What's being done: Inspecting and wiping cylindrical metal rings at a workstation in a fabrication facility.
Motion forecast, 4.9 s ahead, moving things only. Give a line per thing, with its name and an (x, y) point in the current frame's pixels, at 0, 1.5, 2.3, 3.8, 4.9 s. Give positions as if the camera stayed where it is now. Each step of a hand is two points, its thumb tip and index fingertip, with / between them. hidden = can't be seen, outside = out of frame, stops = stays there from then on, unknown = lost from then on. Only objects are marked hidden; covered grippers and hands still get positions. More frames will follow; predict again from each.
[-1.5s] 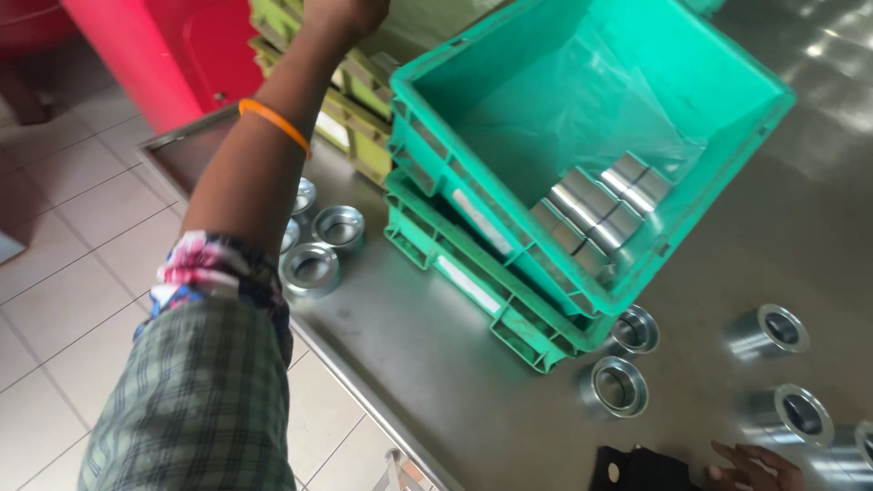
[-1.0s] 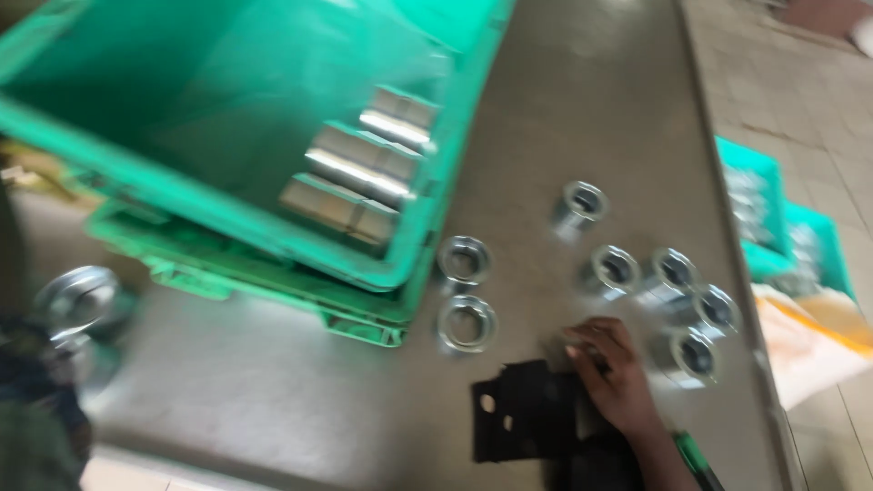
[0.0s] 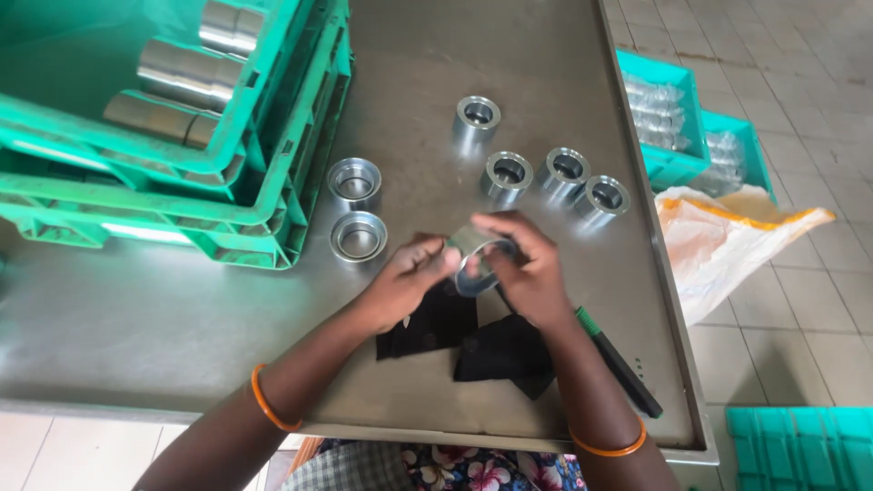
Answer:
shiny metal ring: (476, 259) (453, 274) (459, 274) stops
left hand: (453, 255)/(467, 258) (455, 294)/(461, 284) (462, 305)/(475, 275) (471, 303)/(474, 285) (462, 304)/(477, 275)
right hand: (487, 253)/(483, 215) (515, 273)/(490, 243) (501, 235)/(479, 231) (446, 212)/(428, 194) (439, 207)/(419, 192)

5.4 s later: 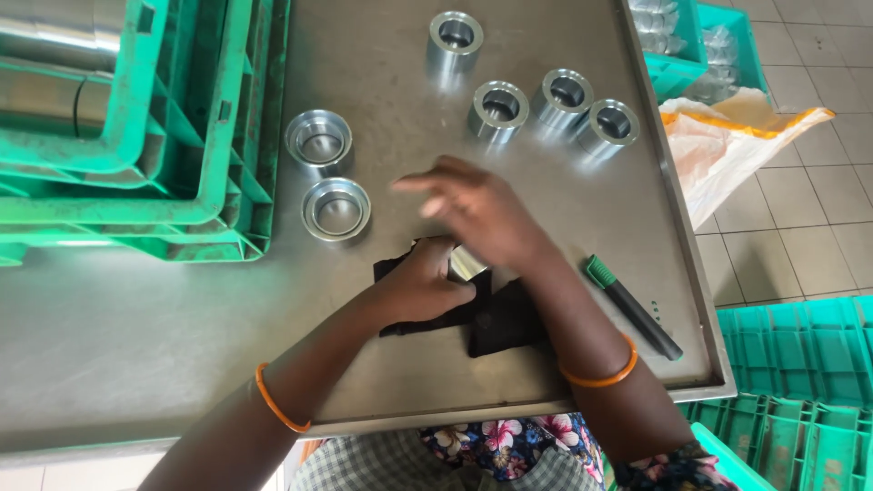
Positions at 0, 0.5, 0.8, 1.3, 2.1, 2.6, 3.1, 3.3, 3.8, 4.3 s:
shiny metal ring: (467, 263) (437, 195) (445, 200) (455, 205) (447, 203) (395, 188) (431, 203) (411, 187) (387, 220) (371, 205)
shiny metal ring: (336, 210) (336, 210) (336, 210) (336, 210) (336, 210) (336, 210) (336, 210) (336, 210) (336, 210) (352, 226)
left hand: (469, 290)/(477, 254) (454, 252)/(455, 198) (442, 247)/(450, 212) (457, 255)/(462, 219) (449, 247)/(449, 224) (342, 162)/(381, 174) (384, 179)/(419, 191) (346, 161)/(405, 156) (325, 160)/(407, 153) (395, 212)/(385, 155)
right hand: (423, 208)/(400, 189) (471, 187)/(464, 163) (453, 200)/(431, 192) (454, 203)/(440, 172) (449, 205)/(432, 167) (427, 212)/(424, 150) (414, 228)/(428, 174) (414, 235)/(433, 150) (414, 257)/(410, 201) (397, 306)/(402, 252)

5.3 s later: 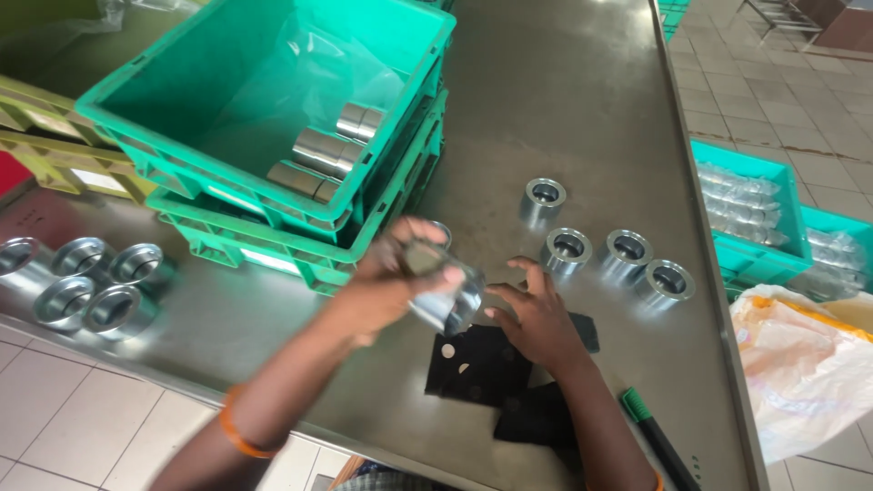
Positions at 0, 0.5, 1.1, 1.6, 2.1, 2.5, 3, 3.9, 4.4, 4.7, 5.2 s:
shiny metal ring: (430, 273) (298, 59) (327, 104) (355, 85) (388, 64) (387, 88) (382, 90) (379, 83) stops
shiny metal ring: (450, 303) (288, 78) (319, 118) (357, 101) (400, 81) (405, 95) (404, 99) (395, 88) stops
shiny metal ring: (438, 233) (438, 233) (438, 233) (438, 233) (438, 233) (438, 233) (438, 233) (444, 228) (366, 34) (355, 61) (337, 105)
left hand: (455, 274)/(439, 239) (326, 57)/(310, 26) (340, 113)/(355, 91) (379, 87)/(369, 55) (413, 54)/(398, 40) (419, 66)/(395, 43) (384, 62)/(358, 67) (459, 251)/(449, 234) (367, 47)/(352, 44) (334, 99)/(326, 90) (537, 209)/(532, 170)
right hand: (491, 314)/(490, 290) (495, 317)/(495, 296) (487, 314)/(489, 294) (488, 318)/(488, 295) (490, 319)/(490, 295) (492, 322)/(490, 297) (494, 323)/(492, 299) (507, 309)/(506, 294) (526, 296)/(535, 264) (539, 293)/(564, 249) (555, 286)/(567, 271)

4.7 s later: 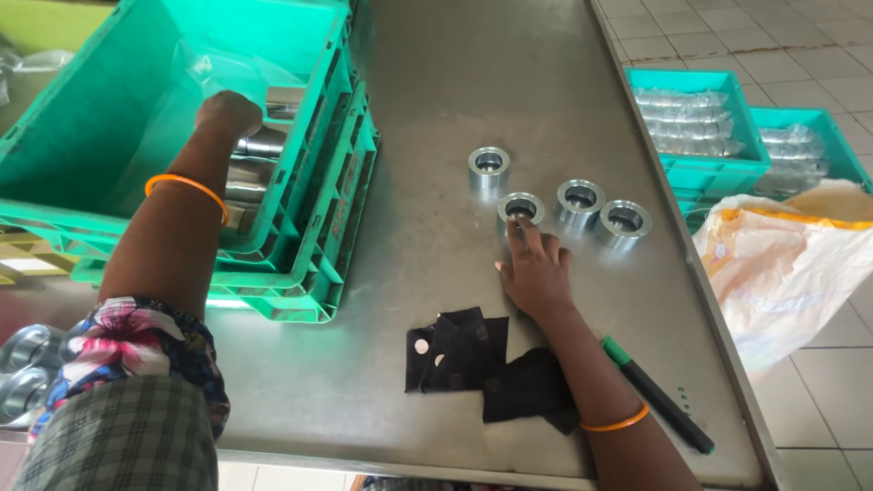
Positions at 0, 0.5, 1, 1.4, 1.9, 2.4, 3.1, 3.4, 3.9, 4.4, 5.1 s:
shiny metal ring: (245, 88) (243, 135) stops
shiny metal ring: (520, 213) (525, 235) (468, 272) (472, 265) (470, 257) (463, 262) (479, 309) (492, 310) (479, 262) (459, 286) (482, 272)
left hand: (247, 122)/(236, 115) (457, 204)/(444, 162) (467, 289)/(478, 280) (470, 299)/(473, 275) (463, 294)/(463, 268) (464, 304)/(460, 262) (481, 349)/(479, 325) (478, 359)/(492, 319) (463, 301)/(470, 277) (447, 281)/(451, 299) (468, 307)/(477, 287)
right hand: (500, 270)/(513, 221) (513, 259)/(522, 241) (481, 261)/(456, 237) (484, 257)/(463, 227) (473, 261)/(459, 236) (465, 270)/(461, 288) (464, 243)/(465, 260) (478, 227)/(452, 272) (468, 272)/(463, 239) (488, 270)/(465, 237) (464, 279)/(469, 242)

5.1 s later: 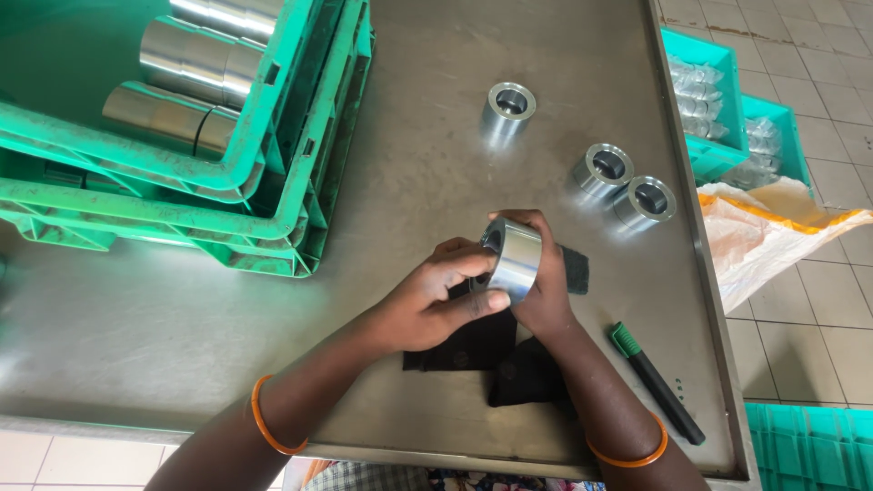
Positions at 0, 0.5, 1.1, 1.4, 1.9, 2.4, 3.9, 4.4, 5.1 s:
shiny metal ring: (510, 259) (492, 255) (500, 248) (477, 255) (467, 234) (471, 230) (489, 246) (491, 256) (500, 256)
black cloth: (527, 376) (527, 376) (527, 376) (527, 376) (522, 375) (501, 278) (517, 378) stops
left hand: (501, 304)/(507, 278) (511, 305)/(501, 283) (504, 292)/(509, 272) (483, 263)/(476, 283) (479, 267)/(490, 242) (421, 221)/(488, 234) (486, 284)/(501, 270) (483, 263)/(500, 265) (496, 296)/(505, 275)
right hand: (482, 262)/(496, 219) (471, 260)/(490, 214) (497, 240)/(493, 215) (486, 251)/(481, 222) (526, 377)/(537, 344) (510, 291)/(536, 279) (480, 270)/(463, 232) (507, 251)/(504, 217) (491, 269)/(485, 237)

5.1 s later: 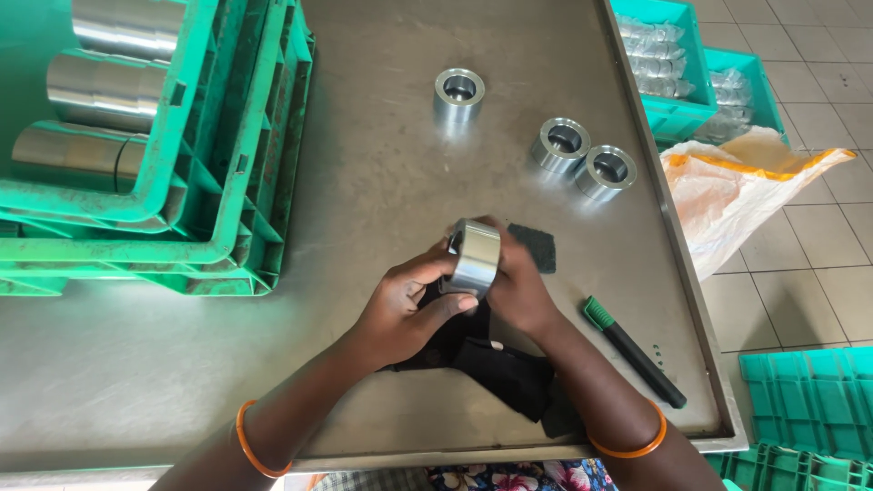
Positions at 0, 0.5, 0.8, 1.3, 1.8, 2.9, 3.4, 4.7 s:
shiny metal ring: (472, 258) (474, 258) (463, 249) (438, 244) (444, 246) (400, 273) (408, 294) (337, 223)
shiny metal ring: (606, 172) (606, 172) (606, 172) (606, 172) (606, 172) (606, 172) (606, 172) (490, 253)
left hand: (470, 302)/(477, 278) (476, 305)/(475, 281) (445, 268)/(462, 259) (393, 222)/(427, 235) (401, 220)/(438, 233) (372, 217)/(409, 191) (425, 283)/(399, 183) (478, 306)/(477, 280)
right hand: (467, 270)/(456, 239) (464, 261)/(458, 220) (478, 253)/(464, 218) (483, 228)/(446, 238) (436, 280)/(452, 220) (401, 363)/(385, 314) (507, 229)/(526, 197) (470, 262)/(455, 234)

